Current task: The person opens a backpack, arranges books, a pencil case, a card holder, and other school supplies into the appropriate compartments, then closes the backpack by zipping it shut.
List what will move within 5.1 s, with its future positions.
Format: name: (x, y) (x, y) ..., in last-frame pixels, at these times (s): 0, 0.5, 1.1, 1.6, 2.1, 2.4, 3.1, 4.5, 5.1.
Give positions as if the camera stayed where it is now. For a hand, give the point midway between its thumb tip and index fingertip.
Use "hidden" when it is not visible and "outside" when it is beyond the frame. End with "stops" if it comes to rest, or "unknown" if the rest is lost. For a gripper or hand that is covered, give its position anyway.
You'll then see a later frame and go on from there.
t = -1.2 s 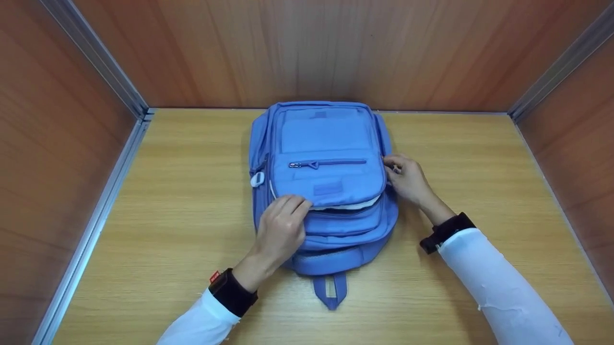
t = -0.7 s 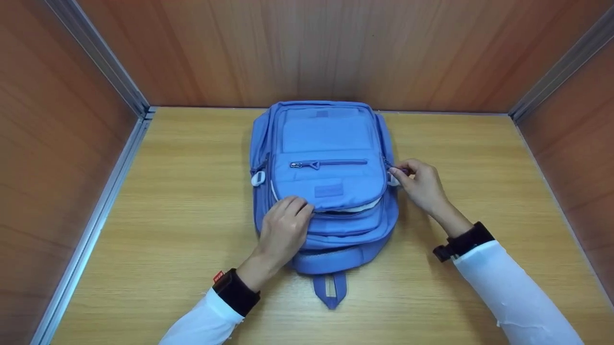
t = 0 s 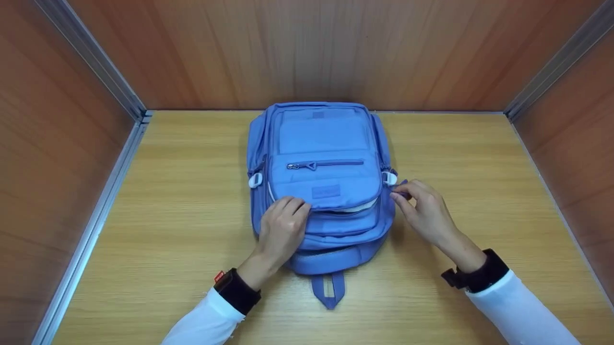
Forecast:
left hand: (305, 206) (305, 206) (305, 205) (306, 205) (320, 221) (330, 228) (326, 228) (249, 189) (252, 161)
right hand: (389, 196) (378, 219) (344, 229) (316, 231) (321, 232) (325, 235) (339, 214) (350, 211) (350, 212)

